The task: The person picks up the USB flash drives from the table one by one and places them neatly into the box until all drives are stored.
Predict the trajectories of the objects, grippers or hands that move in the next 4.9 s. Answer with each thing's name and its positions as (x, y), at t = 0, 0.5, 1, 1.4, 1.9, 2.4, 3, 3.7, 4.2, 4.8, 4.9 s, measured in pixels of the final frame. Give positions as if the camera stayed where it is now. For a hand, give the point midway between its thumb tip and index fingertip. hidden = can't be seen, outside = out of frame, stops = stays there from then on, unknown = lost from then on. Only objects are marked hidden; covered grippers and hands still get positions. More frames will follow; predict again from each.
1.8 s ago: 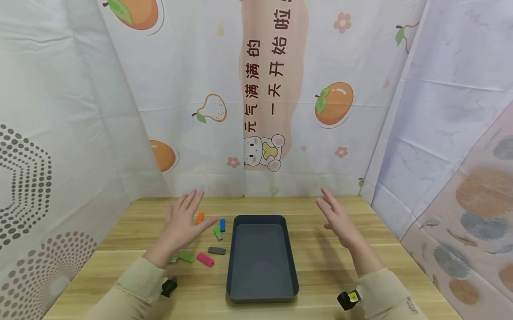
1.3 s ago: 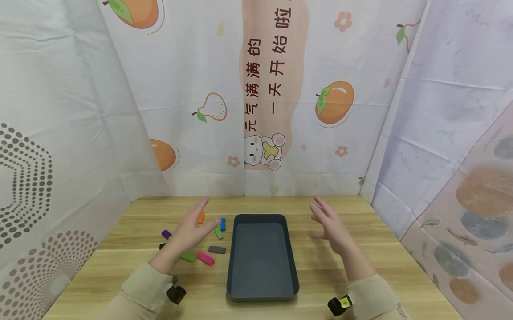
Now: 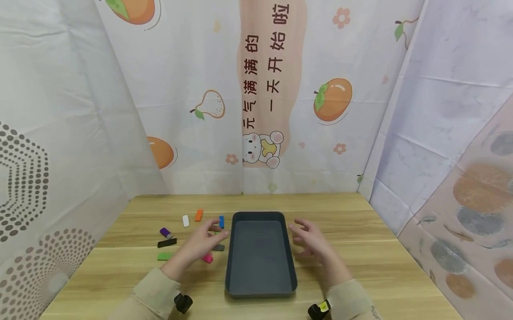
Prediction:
left hand: (222, 228) (224, 232) (225, 233) (224, 231) (217, 213) (203, 205) (186, 210) (171, 237) (165, 248) stops
right hand: (291, 225) (282, 231) (284, 237) stops

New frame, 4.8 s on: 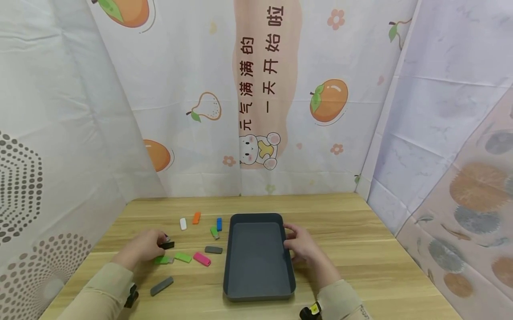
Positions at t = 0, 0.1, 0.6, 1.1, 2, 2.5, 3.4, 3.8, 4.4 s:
black USB flash drive: (167, 245) (166, 245) (167, 246) (165, 243) (173, 226) (187, 220) (215, 215) (226, 213) (241, 210)
left hand: (159, 250) (159, 249) (158, 249) (154, 249) (167, 233) (183, 226) (210, 219) (222, 218) (238, 214)

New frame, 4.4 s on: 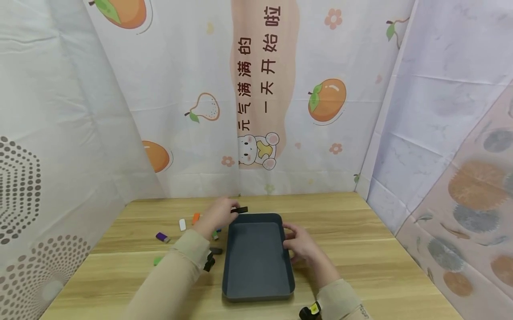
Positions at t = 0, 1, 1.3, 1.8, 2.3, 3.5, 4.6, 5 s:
black USB flash drive: (240, 210) (255, 216) (259, 220) (259, 224) (257, 227) stops
left hand: (236, 214) (251, 221) (253, 224) (252, 226) (249, 229) (249, 230) (257, 215) (250, 214)

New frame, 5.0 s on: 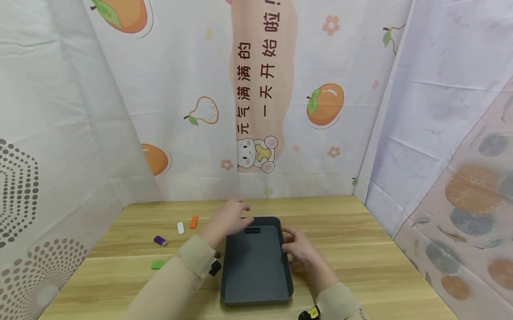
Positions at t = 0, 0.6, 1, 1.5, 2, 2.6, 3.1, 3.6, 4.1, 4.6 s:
left hand: (249, 217) (234, 212) (221, 214) (203, 218) (189, 225) (171, 235) (162, 243) (160, 247) stops

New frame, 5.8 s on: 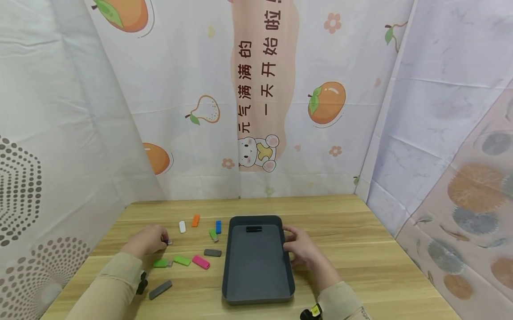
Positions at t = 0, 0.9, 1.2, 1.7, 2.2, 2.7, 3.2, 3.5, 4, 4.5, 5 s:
purple USB flash drive: (167, 241) (170, 238) (174, 236) (185, 232) (196, 230) (204, 229) (213, 227) (220, 225) (230, 222) (236, 219) (241, 217)
left hand: (160, 248) (164, 244) (170, 242) (184, 239) (196, 237) (203, 235) (213, 234) (219, 232) (229, 229) (235, 224) (241, 223)

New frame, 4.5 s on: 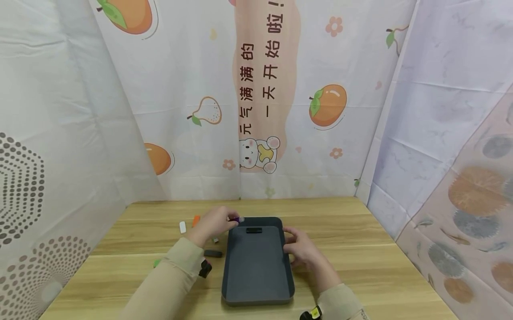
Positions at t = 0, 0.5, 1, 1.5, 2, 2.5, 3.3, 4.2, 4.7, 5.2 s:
purple USB flash drive: (236, 220) (242, 218) (248, 218) (255, 221) (258, 226) (256, 231) (257, 235) stops
left hand: (236, 225) (241, 224) (247, 223) (254, 227) (255, 231) (253, 236) (253, 238) (252, 237) (255, 232) (257, 227)

